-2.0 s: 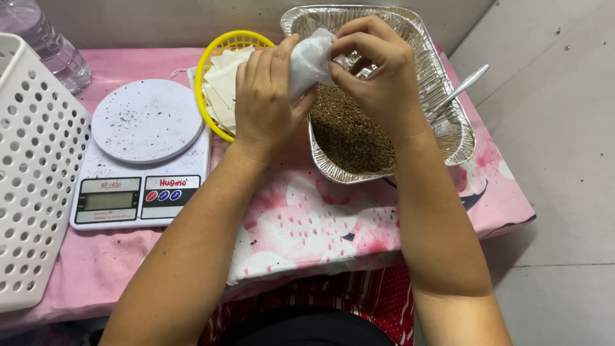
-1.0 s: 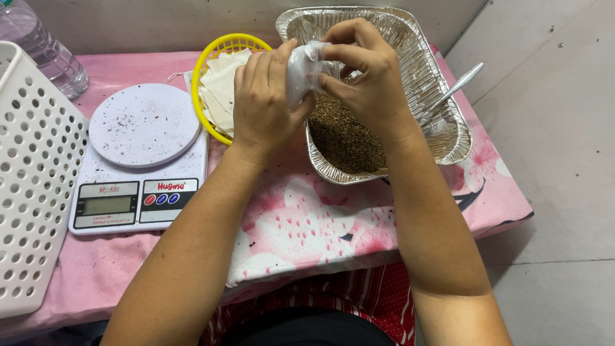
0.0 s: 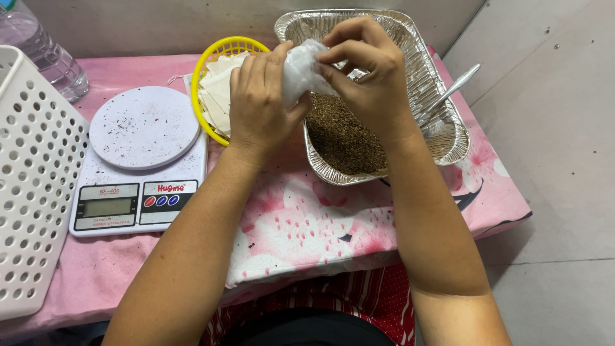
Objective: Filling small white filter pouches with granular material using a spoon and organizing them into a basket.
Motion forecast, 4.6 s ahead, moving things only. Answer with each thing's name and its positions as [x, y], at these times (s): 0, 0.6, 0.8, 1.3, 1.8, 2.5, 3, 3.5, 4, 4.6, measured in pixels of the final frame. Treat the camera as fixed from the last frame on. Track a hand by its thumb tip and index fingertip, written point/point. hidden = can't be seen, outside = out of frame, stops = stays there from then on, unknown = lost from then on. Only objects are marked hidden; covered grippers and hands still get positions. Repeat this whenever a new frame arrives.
plastic-wrapped pack of white pouches: [296, 71] [243, 79] [237, 88] stops
white drawstring filter pouch: [325, 73] [345, 39] [342, 43] [339, 50] [336, 54] [320, 56] [303, 59] [302, 59] [303, 59] [314, 69]
left hand: [306, 95]/[287, 44] [272, 76]/[225, 36] [301, 67]/[292, 42] [318, 76]/[321, 69] [321, 77]/[321, 73] [310, 74]/[308, 73] [312, 78]/[309, 78] [316, 88]/[313, 83] [311, 85]/[308, 81] [318, 76]/[316, 64]
right hand: [314, 64]/[319, 62] [345, 41]/outside [346, 42]/outside [342, 51]/[362, 4] [331, 60]/[350, 8] [329, 45]/[343, 31] [313, 69]/[320, 70] [321, 75]/[330, 69] [315, 85]/[316, 74] [321, 81]/[317, 74]

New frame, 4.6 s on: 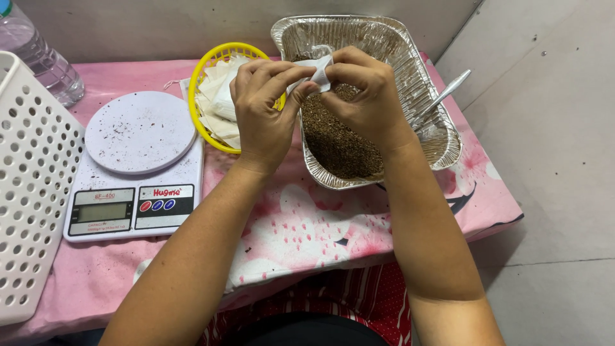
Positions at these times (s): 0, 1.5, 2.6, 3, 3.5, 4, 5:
white drawstring filter pouch: [310, 75] [324, 98] [322, 104] [323, 105] [325, 106] [328, 112] [328, 116]
metal spoon: [437, 102] [437, 102] [384, 109] [380, 104] [407, 68] [414, 87] [436, 76]
left hand: [314, 82]/[313, 70] [331, 98]/[325, 95] [331, 103]/[323, 104] [331, 105]/[324, 105] [337, 103]/[324, 105] [335, 112]/[329, 107] [333, 115]/[330, 109]
right hand: [317, 87]/[313, 79] [460, 62]/[492, 53] [380, 105]/[389, 103] [376, 109]/[383, 111] [395, 51]/[392, 57] [421, 53]/[407, 74] [457, 38]/[432, 59]

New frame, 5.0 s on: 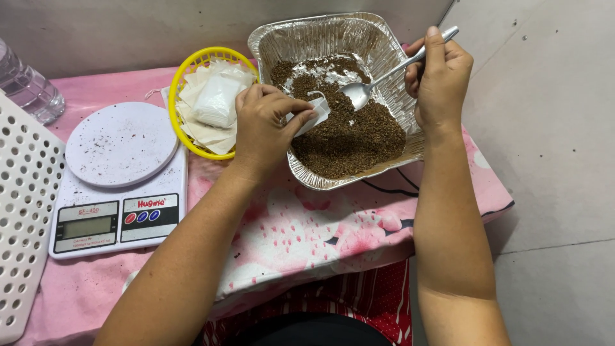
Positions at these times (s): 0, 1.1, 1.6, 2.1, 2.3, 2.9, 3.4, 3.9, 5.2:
white drawstring filter pouch: [310, 115] [309, 117] [307, 115] [311, 130] [311, 130] [307, 127] [305, 114] [301, 104] [301, 111]
metal spoon: [396, 70] [383, 67] [393, 64] [386, 77] [379, 84] [370, 79] [373, 72] [372, 80] [395, 73]
left hand: [315, 114]/[311, 108] [314, 114]/[309, 110] [314, 111]/[307, 108] [313, 108]/[306, 104] [315, 111]/[308, 108] [316, 119]/[306, 109] [315, 114]/[307, 114] [315, 110]/[305, 106] [305, 105]/[300, 102]
right hand: [433, 28]/[410, 51] [424, 22]/[395, 46] [443, 29]/[407, 48] [419, 31]/[397, 55] [402, 39]/[385, 66] [400, 36]/[380, 59] [410, 31]/[384, 55] [405, 54]/[379, 73] [454, 43]/[418, 55]

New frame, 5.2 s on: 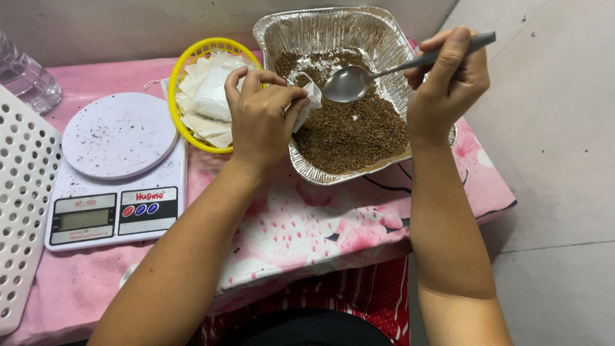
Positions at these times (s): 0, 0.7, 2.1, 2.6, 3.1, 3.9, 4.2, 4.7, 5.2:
white drawstring filter pouch: [304, 105] [305, 102] [308, 107] [307, 111] [306, 105] [308, 103] [309, 107] [322, 103] [330, 90]
metal spoon: hidden [397, 73] [418, 52] hidden hidden [416, 92] [433, 92] stops
left hand: [308, 99]/[303, 95] [310, 101]/[304, 102] [312, 102]/[307, 100] [314, 106]/[309, 102] [313, 102]/[306, 101] [311, 92]/[304, 92] [315, 101]/[307, 99] [323, 100]/[311, 85] [330, 111]/[322, 103]
right hand: [464, 36]/[426, 49] [420, 31]/[403, 53] [450, 22]/[421, 42] [428, 24]/[401, 46] [442, 42]/[411, 49] [445, 61]/[444, 73] [441, 61]/[464, 31] [335, 85]/[335, 86] [341, 89]/[341, 73]

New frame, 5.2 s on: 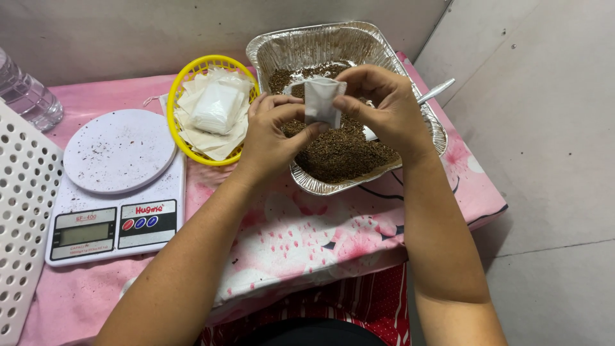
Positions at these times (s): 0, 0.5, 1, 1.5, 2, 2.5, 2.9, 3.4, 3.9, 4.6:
white drawstring filter pouch: [323, 103] [314, 99] [324, 99] [325, 118] [328, 115] [327, 117] [325, 125] [327, 132] [328, 133] [321, 126]
right hand: [333, 102]/[333, 87] [327, 117]/[327, 104] [313, 118]/[321, 113] [323, 99]/[323, 103] [322, 101]/[321, 95] [321, 109]/[323, 104] [317, 117]/[315, 98] [328, 103]/[332, 101] [336, 92]/[339, 94] [324, 109]/[322, 90]

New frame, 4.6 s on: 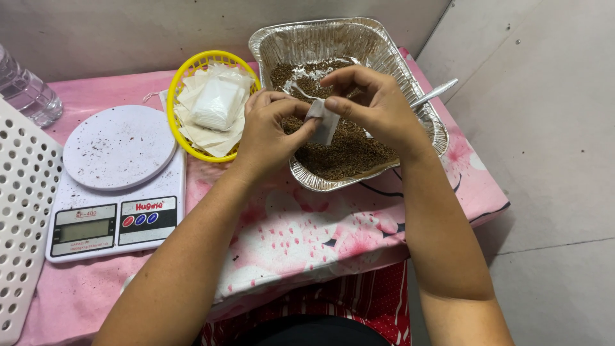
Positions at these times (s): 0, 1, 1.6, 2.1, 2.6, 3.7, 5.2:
white drawstring filter pouch: [322, 122] [312, 93] [317, 107] [301, 96] outside outside hidden
left hand: [319, 120]/[315, 115] [310, 111]/[307, 105] [309, 126]/[304, 119] [281, 112]/[285, 103] outside outside [248, 110]/[206, 74]
right hand: [325, 105]/[323, 85] [311, 121]/[310, 84] [312, 113]/[313, 111] [295, 108]/[305, 100] [25, 181]/[38, 163] outside [278, 118]/[274, 106]

